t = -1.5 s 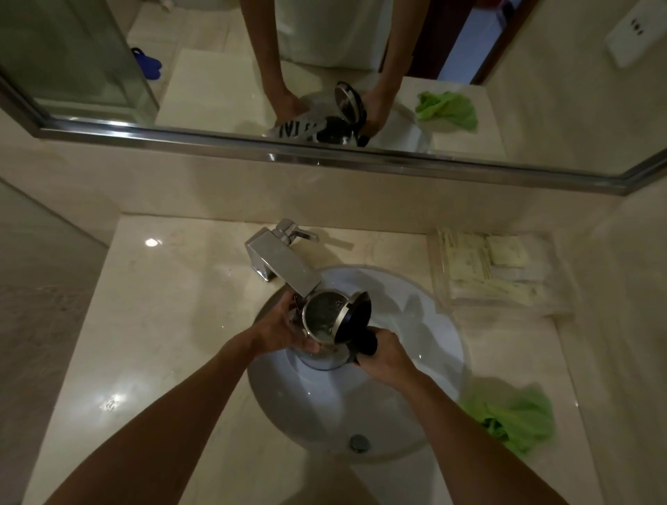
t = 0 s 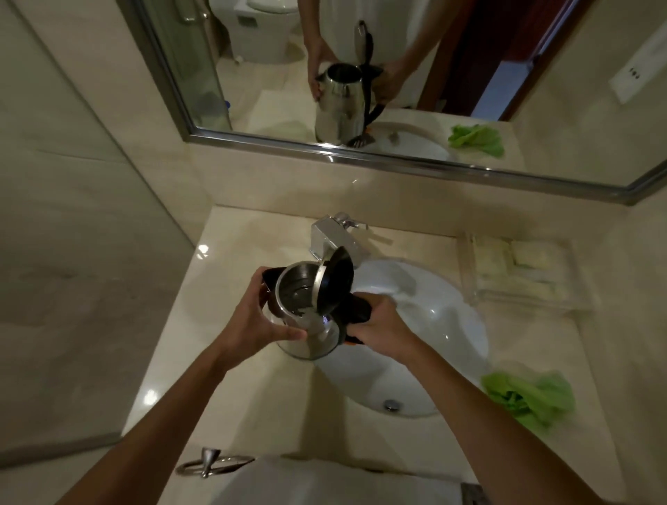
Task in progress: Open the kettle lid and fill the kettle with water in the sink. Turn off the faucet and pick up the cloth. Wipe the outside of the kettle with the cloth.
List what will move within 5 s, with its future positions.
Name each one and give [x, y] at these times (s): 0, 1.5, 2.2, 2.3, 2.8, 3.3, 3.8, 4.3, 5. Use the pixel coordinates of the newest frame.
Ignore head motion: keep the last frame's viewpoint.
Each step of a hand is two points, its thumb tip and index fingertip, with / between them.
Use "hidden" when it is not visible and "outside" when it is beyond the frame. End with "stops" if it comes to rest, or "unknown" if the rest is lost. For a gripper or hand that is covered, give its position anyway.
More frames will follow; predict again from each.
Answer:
steel electric kettle with black lid and handle: [308, 311] [254, 329] [246, 326] stops
green cloth: [529, 398] [529, 398] [529, 398] [529, 398] [529, 398] [529, 398] [529, 398] [513, 411] [412, 343]
left hand: [306, 338]/[289, 277] [242, 342]/[218, 296] [320, 252]/[316, 258] [336, 251]/[331, 257] [342, 235]/[338, 241] [361, 261]/[358, 263] [455, 353]/[459, 346] [469, 408]/[470, 400] [396, 354]/[400, 352]
right hand: [347, 333]/[347, 322] [245, 298]/[273, 301] [352, 254]/[359, 263] [358, 245]/[362, 245] [350, 219]/[357, 228] [365, 242]/[369, 235] [488, 345]/[489, 337] [511, 437]/[512, 413] [411, 347]/[418, 356]

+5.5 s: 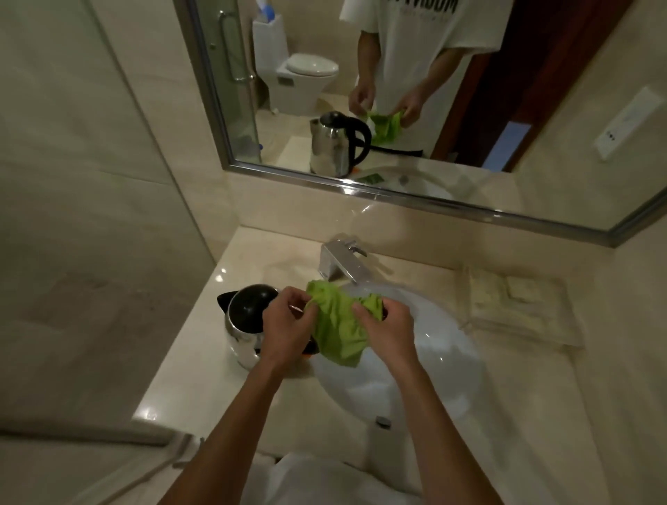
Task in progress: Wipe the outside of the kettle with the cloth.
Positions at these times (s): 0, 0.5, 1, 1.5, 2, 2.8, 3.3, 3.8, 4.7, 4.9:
steel electric kettle with black lid and handle: [255, 325] [259, 327] [260, 326] [260, 345] [258, 345] [262, 344] [257, 344] [260, 345] stops
green cloth: [340, 322] [353, 315] [345, 337] [308, 342] [286, 335] [296, 329] [283, 328] [282, 350] [285, 360] [282, 346]
left hand: [313, 303]/[312, 302] [314, 314]/[275, 288] [311, 328]/[287, 297] [274, 371]/[267, 313] [253, 316]/[249, 296] [247, 312]/[245, 301] stops
right hand: [353, 305]/[369, 325] [358, 297]/[371, 316] [361, 315]/[367, 329] [323, 319]/[329, 336] [281, 332]/[288, 322] [300, 331]/[294, 325] [274, 334]/[273, 324] [273, 359]/[271, 345] [278, 358]/[279, 353] [275, 345]/[278, 340]

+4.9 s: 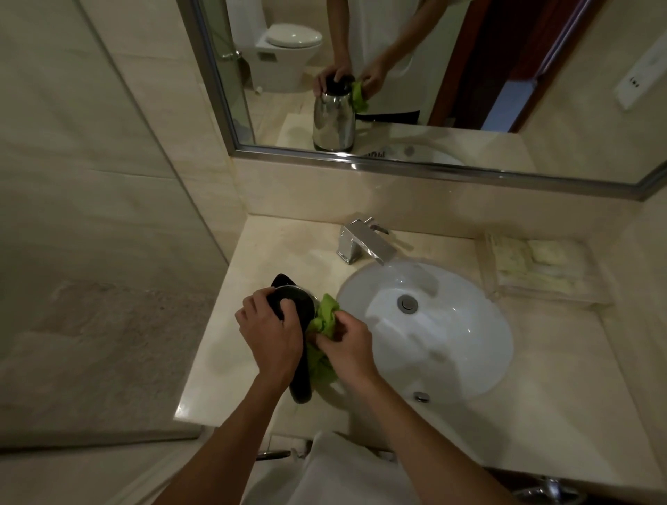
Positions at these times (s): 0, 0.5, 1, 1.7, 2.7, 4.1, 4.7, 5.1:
steel electric kettle with black lid and handle: [296, 332] [295, 331] [298, 330] [297, 330] [299, 331] [306, 341] [309, 342] [312, 348]
green cloth: [322, 334] [322, 317] [332, 329] [327, 329] [330, 368] [337, 369] [331, 381] [346, 364]
left hand: [284, 302]/[278, 293] [283, 300]/[278, 293] [282, 301]/[278, 293] [282, 299]/[279, 292] [324, 306]/[280, 289] [332, 321]/[293, 296] [313, 316]/[296, 292] [320, 330]/[311, 299]
right hand: [314, 334]/[317, 329] [320, 316]/[322, 298] [335, 324]/[326, 320] [315, 337]/[318, 330] [331, 351]/[324, 342] [334, 363]/[328, 336] [339, 377]/[328, 362] [347, 348]/[339, 343]

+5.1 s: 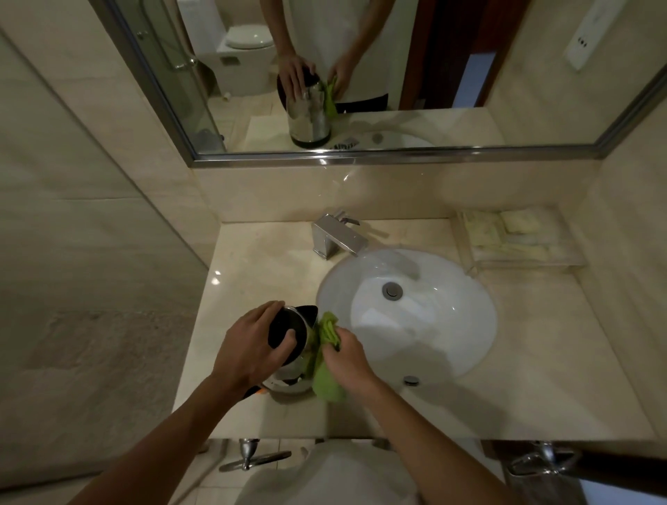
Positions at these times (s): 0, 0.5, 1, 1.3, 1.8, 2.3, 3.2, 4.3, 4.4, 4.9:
steel electric kettle with black lid and handle: [288, 349] [294, 362] [294, 364] [295, 362] [286, 361] [279, 359] stops
green cloth: [326, 359] [336, 361] [337, 360] [336, 350] [324, 352] [320, 365] [303, 339] [318, 386] [320, 379] [310, 366]
left hand: [292, 330]/[283, 301] [299, 349]/[298, 313] [272, 323]/[271, 321] [278, 327]/[277, 321] [275, 310]/[282, 313] [278, 304]/[282, 313] [258, 308]/[257, 294] [278, 304]/[282, 295] stops
right hand: [325, 344]/[318, 340] [343, 363]/[329, 348] [344, 358]/[328, 336] [348, 354]/[327, 343] [332, 352]/[314, 350] [327, 349]/[313, 343] [303, 331]/[293, 326] [321, 367]/[319, 368] [317, 358]/[319, 362] [296, 351]/[306, 354]

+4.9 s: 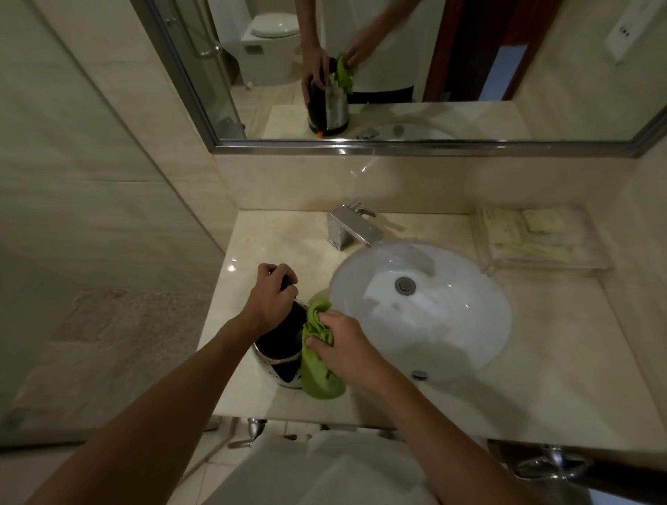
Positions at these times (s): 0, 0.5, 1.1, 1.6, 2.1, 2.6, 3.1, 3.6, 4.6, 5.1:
green cloth: [319, 352] [329, 344] [335, 367] [310, 387] [325, 361] [338, 334] [329, 329] [315, 304] [331, 335] [327, 328]
left hand: [291, 289]/[294, 284] [292, 287]/[296, 286] [293, 283]/[297, 286] [293, 282]/[297, 284] [301, 294]/[300, 293] [311, 299]/[313, 301] [298, 278]/[300, 268] stops
right hand: [306, 336]/[316, 339] [325, 335]/[327, 340] [335, 373]/[337, 336] [310, 384]/[324, 359] [316, 360]/[318, 339] [338, 345]/[338, 310] [331, 320]/[336, 336] [318, 314]/[310, 324] [328, 314]/[316, 333] [328, 321]/[316, 312]

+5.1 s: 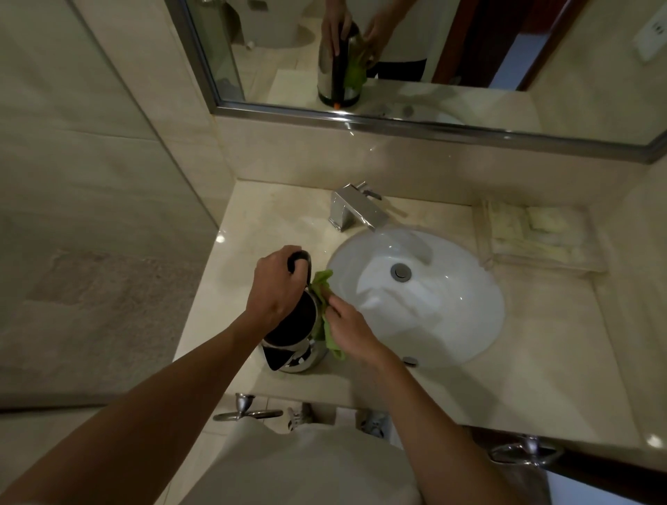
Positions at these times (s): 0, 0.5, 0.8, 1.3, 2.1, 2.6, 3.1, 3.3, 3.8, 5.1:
steel electric kettle with black lid and handle: [294, 326] [292, 327] [294, 327] [294, 328] [297, 328] [291, 331] [277, 320] [272, 317] stops
green cloth: [326, 310] [326, 320] [326, 326] [321, 299] [318, 296] [284, 284] [290, 284] [286, 281] [276, 274] [299, 270]
left hand: [298, 258]/[303, 246] [298, 258]/[303, 247] [300, 259]/[303, 248] [300, 258]/[303, 248] [277, 290]/[274, 276] [318, 349]/[279, 312] [286, 347]/[260, 285] [274, 342]/[250, 279] [264, 336]/[241, 281] [267, 322]/[251, 291]
right hand: [329, 303]/[315, 293] [326, 312]/[320, 292] [331, 308]/[326, 297] [324, 293]/[306, 299] [320, 302]/[310, 273] [292, 307]/[271, 293] [289, 304]/[272, 279] [296, 314]/[268, 284] [282, 282]/[258, 269] [299, 269]/[282, 251]

